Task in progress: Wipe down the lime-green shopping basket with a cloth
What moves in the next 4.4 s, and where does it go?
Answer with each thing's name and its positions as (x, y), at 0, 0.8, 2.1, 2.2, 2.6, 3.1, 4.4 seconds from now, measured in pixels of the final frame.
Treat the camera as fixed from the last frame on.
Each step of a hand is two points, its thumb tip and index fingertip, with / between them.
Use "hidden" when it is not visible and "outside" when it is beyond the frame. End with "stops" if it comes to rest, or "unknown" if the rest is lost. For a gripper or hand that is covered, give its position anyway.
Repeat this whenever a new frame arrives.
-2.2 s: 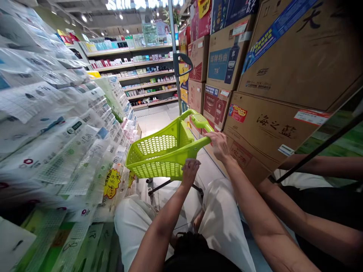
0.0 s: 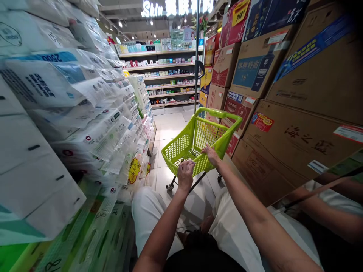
small pinkish-grey cloth: (187, 163) (180, 167) (168, 167) (169, 168) (172, 172) (182, 180) (177, 184)
left hand: (187, 172)/(194, 165) (181, 175)/(187, 169) (172, 173)/(167, 163) (174, 174)/(169, 165) (178, 177)/(170, 170) (187, 186)/(184, 181) (180, 184)/(176, 181)
right hand: (203, 150)/(198, 155) (197, 159)/(193, 164) (197, 161)/(200, 165) (196, 160)/(199, 165) (192, 159)/(195, 163) (189, 160)/(193, 165) (188, 161)/(190, 165)

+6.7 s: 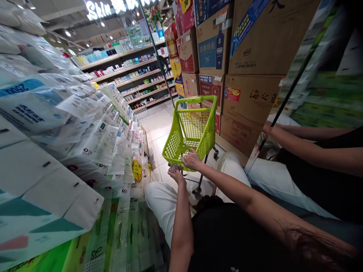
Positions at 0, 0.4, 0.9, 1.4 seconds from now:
right hand: (181, 159)/(184, 160) (181, 159)/(187, 163) (185, 156)/(190, 161) (187, 157)/(192, 162)

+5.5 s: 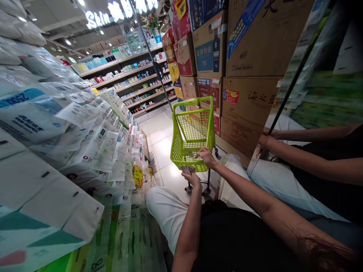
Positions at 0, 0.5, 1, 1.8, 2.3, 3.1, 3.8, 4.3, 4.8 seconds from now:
lime-green wheeled shopping basket: (193, 136) (193, 135) (189, 136) (184, 139) (186, 139) (186, 140) (185, 139) (181, 141) (179, 143)
small pinkish-grey cloth: hidden (182, 164) (183, 163) (172, 156) (174, 150) (175, 152) (177, 152) (175, 155) (177, 164)
right hand: (200, 153)/(195, 159) (195, 157)/(196, 164) (200, 158)/(201, 163) (195, 160)/(194, 163) (203, 159)/(201, 162) (199, 160)/(200, 165) (200, 159)/(201, 163) (201, 156)/(202, 162) (202, 156)/(203, 161)

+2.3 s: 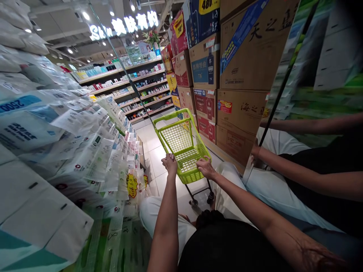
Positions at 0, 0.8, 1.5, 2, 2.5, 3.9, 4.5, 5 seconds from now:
lime-green wheeled shopping basket: (183, 147) (182, 148) (182, 147) (178, 149) stops
small pinkish-grey cloth: (171, 158) (171, 159) (174, 160) (172, 163) (174, 172) (178, 177) stops
left hand: (174, 159)/(171, 155) (174, 163)/(172, 156) (177, 162)/(174, 156) (175, 163)/(171, 161) (173, 170)/(172, 169) (181, 174)/(178, 176) stops

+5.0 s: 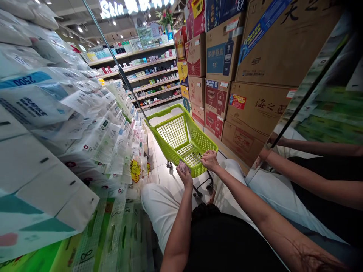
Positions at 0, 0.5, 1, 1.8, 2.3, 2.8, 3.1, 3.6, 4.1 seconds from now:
small pinkish-grey cloth: (182, 167) (182, 170) (181, 169) (179, 162) (177, 162) (177, 161) (178, 163) (179, 160) (184, 163)
left hand: (185, 166)/(182, 166) (184, 167)/(182, 170) (183, 167)/(180, 168) (182, 160)/(179, 161) (180, 160)/(176, 160) (181, 161)/(177, 160) (181, 161)/(178, 160) (180, 158)/(177, 159) (184, 159)/(181, 160)
right hand: (202, 159)/(202, 164) (203, 159)/(203, 165) (202, 159)/(202, 165) (207, 158)/(208, 164) (200, 163)/(199, 165) (199, 165)/(196, 168) (195, 162)/(194, 166) (195, 158)/(196, 164) (196, 156)/(198, 162)

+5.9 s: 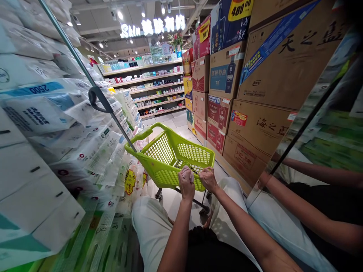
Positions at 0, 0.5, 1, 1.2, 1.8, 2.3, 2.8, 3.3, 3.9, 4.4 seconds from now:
small pinkish-grey cloth: (187, 172) (180, 171) (185, 171) (179, 169) (174, 168) (182, 167) (175, 166) (178, 164) (160, 159) (154, 157)
left hand: (190, 178)/(191, 171) (183, 176)/(184, 169) (187, 177)/(190, 170) (181, 174)/(182, 167) (176, 173)/(177, 165) (186, 170)/(186, 165) (177, 169)/(179, 163) (179, 167)/(182, 163) (161, 166)/(166, 158) (156, 163)/(161, 156)
right hand: (199, 174)/(201, 182) (199, 174)/(201, 182) (200, 174)/(202, 182) (199, 174)/(201, 182) (198, 174)/(201, 182) (201, 173)/(203, 181) (200, 174)/(204, 182) (194, 169)/(195, 174) (188, 172)/(191, 172) (185, 171)/(189, 170)

